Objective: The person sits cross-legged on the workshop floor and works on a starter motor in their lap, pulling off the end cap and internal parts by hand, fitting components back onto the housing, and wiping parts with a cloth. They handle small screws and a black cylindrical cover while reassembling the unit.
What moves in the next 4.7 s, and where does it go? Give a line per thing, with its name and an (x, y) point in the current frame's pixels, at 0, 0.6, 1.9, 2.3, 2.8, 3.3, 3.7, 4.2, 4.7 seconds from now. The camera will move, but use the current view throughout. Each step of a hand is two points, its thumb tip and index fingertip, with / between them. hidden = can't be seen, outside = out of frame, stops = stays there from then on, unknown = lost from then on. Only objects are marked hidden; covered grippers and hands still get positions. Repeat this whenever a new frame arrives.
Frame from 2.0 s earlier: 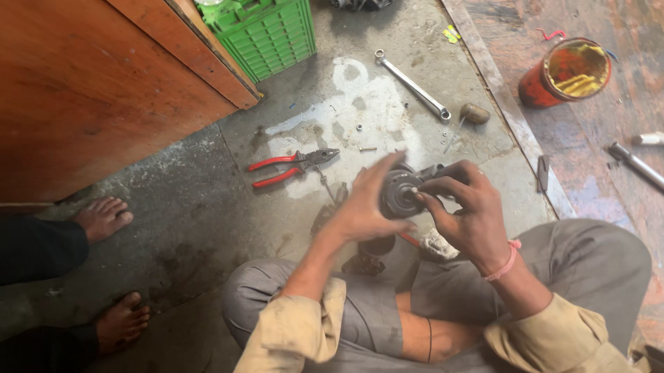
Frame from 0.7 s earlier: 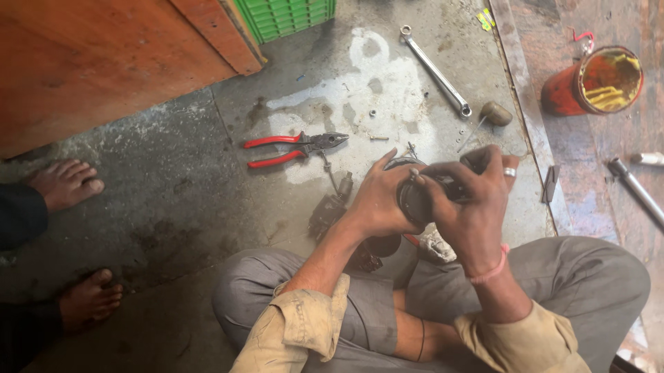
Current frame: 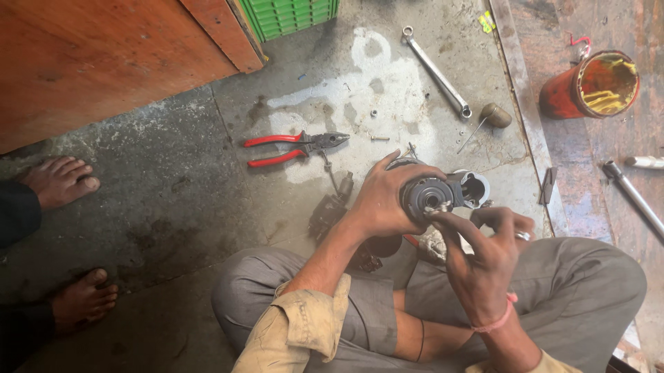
black cylindrical motor cover: (384, 246) (384, 246) (382, 234) (412, 258) (411, 270) (408, 273) (410, 269) (411, 262) (419, 266)
small dirty cloth scrap: (435, 208) (425, 210) (393, 222) (427, 236) (432, 246) (406, 253) (413, 264) (412, 271) (428, 230)
left hand: (429, 228)/(441, 179) (429, 225)/(439, 179) (370, 235)/(362, 205) (405, 275)/(387, 244) (391, 233)/(395, 221) (374, 217)/(405, 227) (388, 211)/(402, 229) (403, 214)/(404, 223) (401, 222)/(410, 216)
right hand: (439, 228)/(437, 213) (415, 242)/(417, 219) (400, 220)/(387, 212) (425, 239)/(414, 226) (435, 251)/(436, 241) (411, 260)/(409, 251) (415, 265)/(418, 256) (414, 272)/(420, 264) (428, 236)/(435, 231)

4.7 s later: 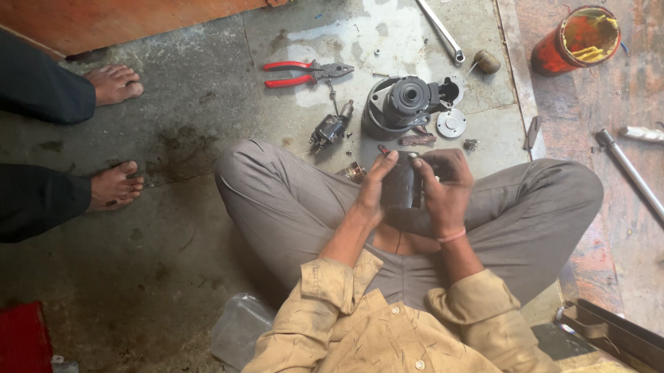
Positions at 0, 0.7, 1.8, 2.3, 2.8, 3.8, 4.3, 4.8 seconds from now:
black cylindrical motor cover: (402, 182) (400, 186) (403, 186) (402, 188) (405, 187) (406, 176) (413, 161) (423, 166)
small dirty cloth scrap: (414, 157) (406, 159) (413, 159) (420, 162) (417, 165) (409, 202) (416, 190) (424, 177)
left hand: (392, 153)/(402, 153) (395, 152)/(397, 152) (397, 156)/(398, 152) (395, 155)/(403, 155) (400, 155)/(407, 148) (400, 150)/(393, 149) (412, 133)/(419, 135) (418, 139)/(428, 137)
right hand: (414, 162)/(420, 158) (409, 168)/(415, 162) (420, 166)/(424, 159) (421, 167)/(424, 162) (424, 174)/(426, 166) (416, 199)/(418, 194) unknown

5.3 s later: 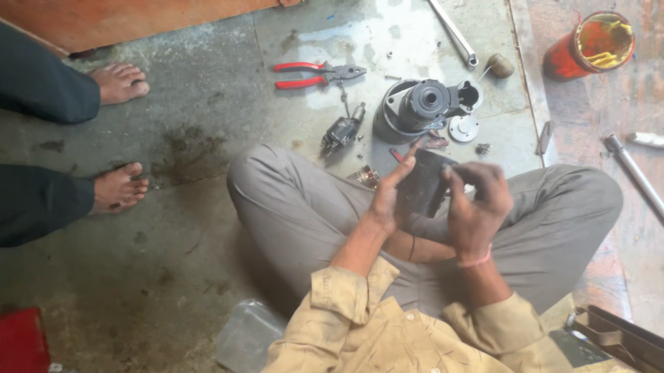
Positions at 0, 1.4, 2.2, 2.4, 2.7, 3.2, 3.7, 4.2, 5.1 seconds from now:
small dirty cloth scrap: (447, 169) (419, 206) (432, 190) (421, 207) (418, 209) (410, 216) (447, 216) (450, 207) (419, 212)
left hand: (410, 157)/(431, 135) (406, 164)/(424, 165) (417, 172)/(429, 167) (418, 170)/(432, 172) (418, 170)/(429, 168) (416, 169)/(428, 167) (409, 166)/(427, 162) (417, 174)/(431, 171) (409, 166)/(428, 160)
right hand: (452, 178)/(458, 175) (423, 204)/(429, 196) (434, 198)/(438, 186) (431, 205)/(434, 193) (424, 206)/(427, 197) (418, 217)/(424, 206) (458, 218)/(445, 211) (463, 208)/(456, 199) (425, 213)/(427, 204)

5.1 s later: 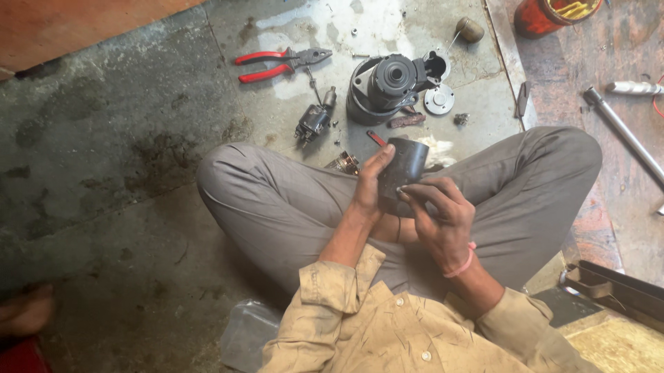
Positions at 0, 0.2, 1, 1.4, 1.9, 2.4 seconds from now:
black cylindrical motor cover: (403, 169) (406, 174) (406, 172) (401, 171) (398, 182) (397, 184)
small dirty cloth scrap: (403, 193) (425, 148) (403, 194) (399, 196) (408, 164) (406, 155)
left hand: (389, 146)/(408, 137) (394, 151)/(411, 141) (392, 147)/(408, 139) (393, 147)/(406, 147) (391, 155)/(392, 150) (393, 153)/(388, 150)
right hand: (408, 193)/(409, 183) (427, 159)/(427, 149) (411, 191)/(409, 183) (404, 195)/(404, 187) (413, 170)/(416, 163) (413, 166)/(414, 157)

